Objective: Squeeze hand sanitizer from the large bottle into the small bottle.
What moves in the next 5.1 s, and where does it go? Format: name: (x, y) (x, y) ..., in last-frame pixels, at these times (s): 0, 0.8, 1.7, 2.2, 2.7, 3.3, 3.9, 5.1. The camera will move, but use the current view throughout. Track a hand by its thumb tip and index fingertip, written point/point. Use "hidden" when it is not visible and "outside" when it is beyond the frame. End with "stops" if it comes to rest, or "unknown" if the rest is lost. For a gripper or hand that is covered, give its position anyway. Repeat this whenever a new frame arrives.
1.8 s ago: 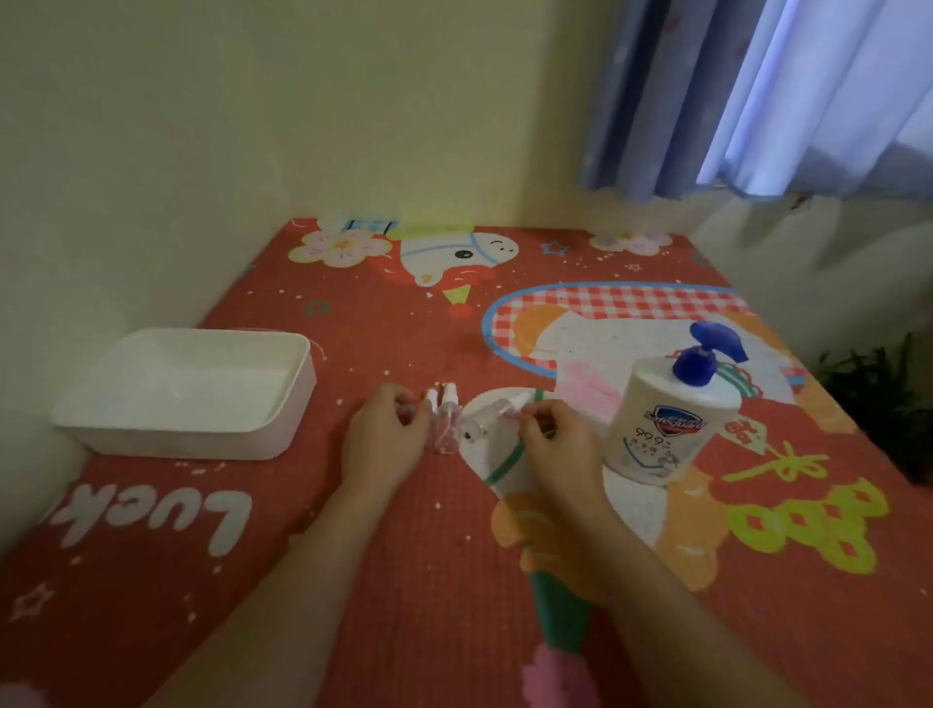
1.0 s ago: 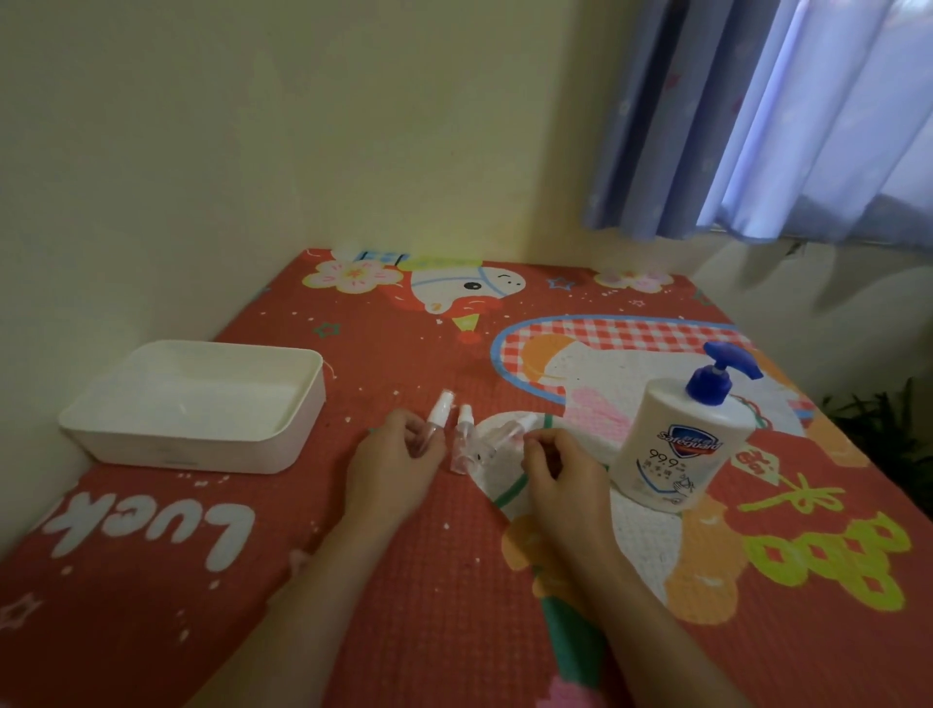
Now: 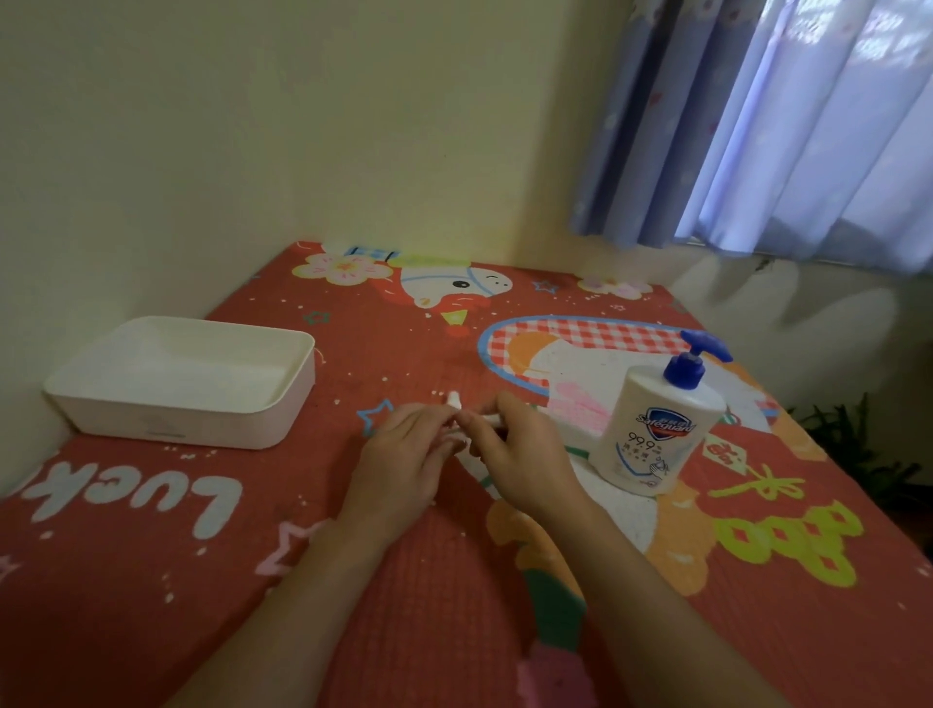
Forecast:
small clear spray bottle: (450, 431) (440, 429) (395, 410) (383, 400) (410, 413) (596, 403) (563, 401) (549, 384)
white spray cap with dip tube: (487, 420) (479, 421) (484, 399) (411, 418) (419, 418) (430, 419) stops
large white sanitizer bottle with blue pump: (657, 429) (657, 429) (657, 429) (657, 429) (657, 429) (657, 429) (598, 440) (585, 451)
left hand: (452, 435)/(454, 410) (436, 433)/(441, 411) (400, 418)/(392, 393) (394, 401)/(384, 378) (429, 406)/(421, 389) (618, 405)/(618, 384) (584, 404)/(587, 392) (560, 386)/(577, 368)
right hand: (463, 412)/(469, 417) (455, 425)/(456, 387) (478, 396)/(471, 387) (408, 421)/(417, 428) (461, 407)/(458, 407) (702, 405)/(735, 389) (597, 406)/(619, 365) (604, 318)/(567, 340)

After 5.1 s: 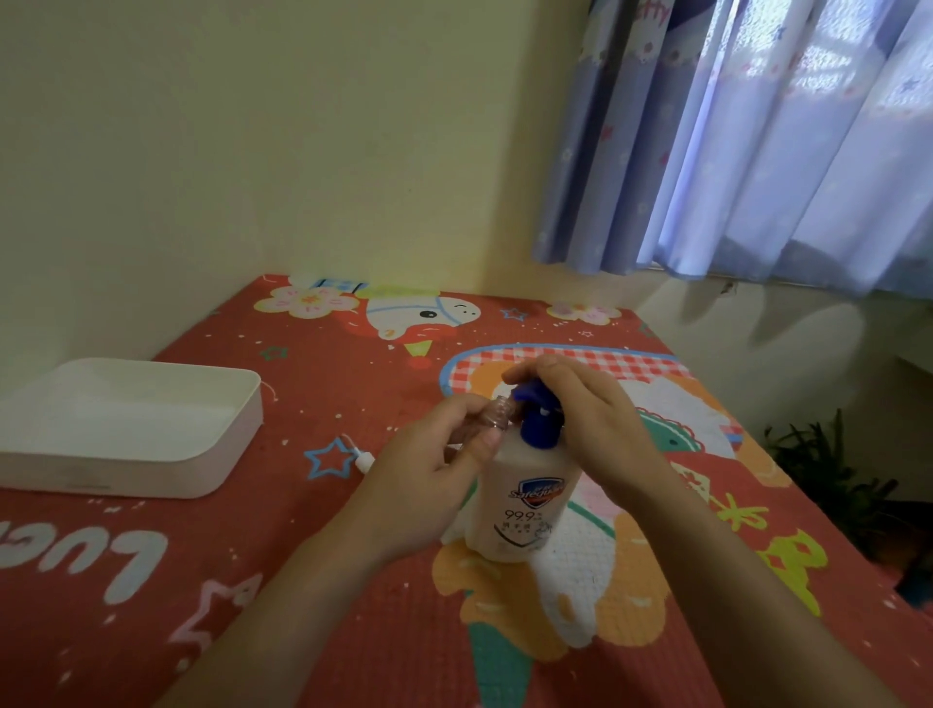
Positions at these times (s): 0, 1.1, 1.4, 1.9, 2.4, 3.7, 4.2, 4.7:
small clear spray bottle: (484, 423) (471, 427) (476, 426) (476, 414) (463, 427) (468, 426) (464, 432) (470, 424)
left hand: (495, 426)/(512, 406) (489, 415)/(504, 405) (490, 418)/(506, 403) (489, 408)/(506, 390) (487, 422)/(496, 410) (499, 426)/(497, 407) stops
right hand: (539, 353)/(503, 377) (524, 370)/(516, 409) (522, 372)/(507, 411) (528, 384)/(530, 395) (522, 383)/(527, 419) (527, 381)/(530, 409) (527, 392)/(529, 407) (530, 390)/(535, 405)

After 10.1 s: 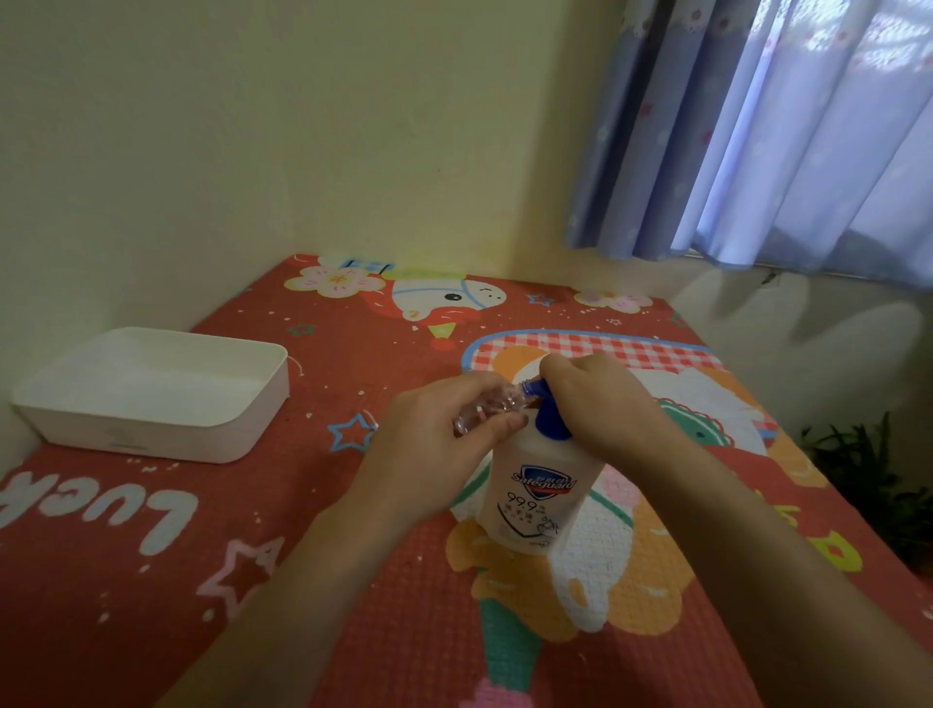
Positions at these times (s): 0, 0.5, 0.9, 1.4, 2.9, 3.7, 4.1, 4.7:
left hand: (520, 410)/(518, 394) (522, 407)/(521, 397) (522, 406)/(523, 389) (519, 415)/(516, 402) (527, 407)/(524, 391) (518, 418)/(519, 400) (526, 406)/(531, 390) (501, 404)/(511, 391)
right hand: (547, 375)/(551, 393) (544, 374)/(546, 392) (541, 383)/(546, 381) (548, 366)/(549, 399) (554, 360)/(549, 384) (558, 369)/(548, 391) (549, 368)/(550, 381) (557, 335)/(542, 373)

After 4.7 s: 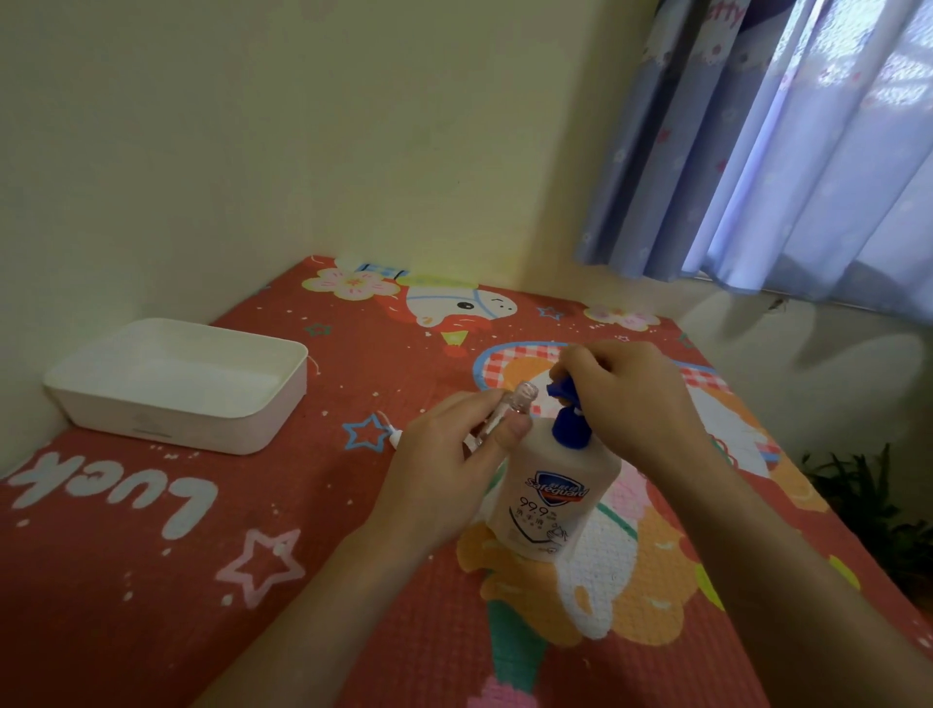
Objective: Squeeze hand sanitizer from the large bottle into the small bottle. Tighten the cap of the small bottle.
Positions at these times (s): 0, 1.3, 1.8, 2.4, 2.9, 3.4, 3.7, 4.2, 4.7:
small clear spray bottle: (503, 413) (324, 422) (315, 433) (312, 433) (312, 438) (324, 435) (322, 439) stops
white spray cap with dip tube: (395, 438) (395, 438) (390, 437) (380, 382) (372, 374) (353, 390) (343, 405) (332, 417) (343, 403)
large white sanitizer bottle with blue pump: (554, 489) (478, 478) stops
left hand: (521, 411)/(529, 399) (354, 428)/(351, 408) (343, 437)/(335, 411) (334, 437)/(328, 410) (336, 432)/(328, 409) (342, 436)/(342, 410) (345, 436)/(347, 411) (342, 438)/(349, 420) (341, 445)/(346, 416)
right hand: (576, 348)/(559, 383) (397, 410)/(396, 409) (389, 428)/(402, 432) (373, 383)/(372, 362) (366, 371)/(355, 357) (357, 390)/(333, 376) (346, 403)/(326, 396) (300, 378)/(356, 413) (319, 395)/(381, 410)

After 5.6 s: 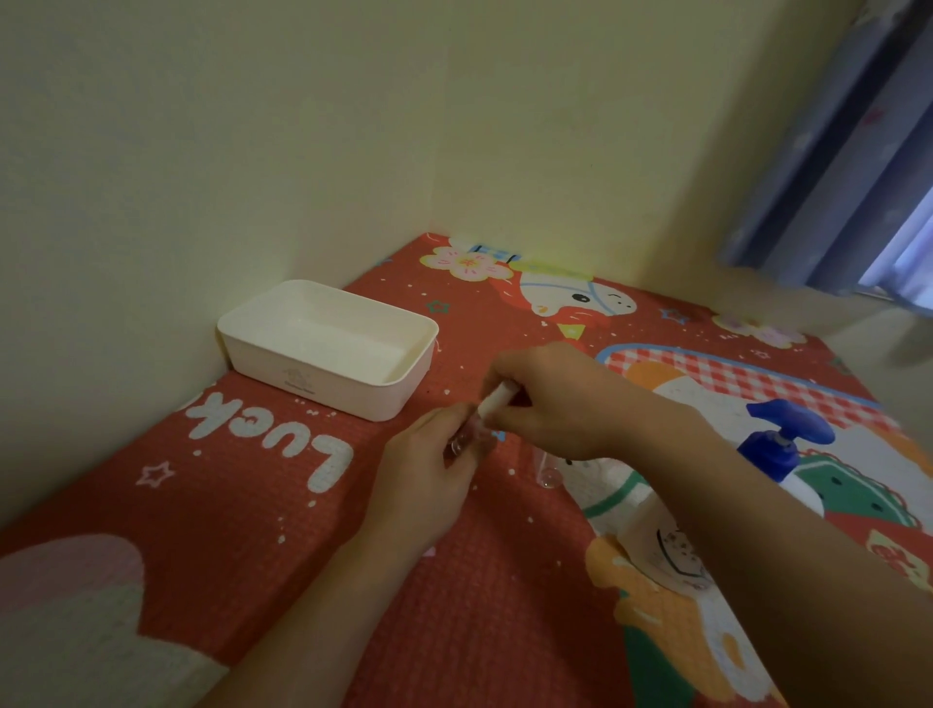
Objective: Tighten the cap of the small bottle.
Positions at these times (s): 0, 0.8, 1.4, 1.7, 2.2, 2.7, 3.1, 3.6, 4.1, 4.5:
small clear spray bottle: (468, 434) (473, 430) (482, 419) (482, 421) (479, 421) (491, 410) stops
white spray cap with dip tube: (497, 399) (496, 396) (504, 380) (501, 386) (491, 390) stops
small clear spray bottle with white cap: (548, 469) (548, 469) (548, 469) (548, 469) (548, 469) (551, 460) (556, 425) (527, 437) (516, 428) (512, 436)
left hand: (490, 430)/(489, 422) (497, 427)/(494, 411) (502, 428)/(475, 385) (455, 420)/(463, 426) (455, 422)/(465, 433) (476, 425)/(477, 449) (494, 436)/(493, 450) (514, 461)/(514, 415) (500, 449)/(503, 411) (494, 455)/(497, 416)
right hand: (488, 404)/(486, 397) (484, 405)/(488, 411) (486, 391)/(503, 405) (493, 389)/(516, 415) (480, 395)/(499, 417) (537, 408)/(549, 421) (548, 398)/(561, 407) (517, 406)/(531, 429) (518, 429)/(513, 421) (520, 397)/(521, 448)

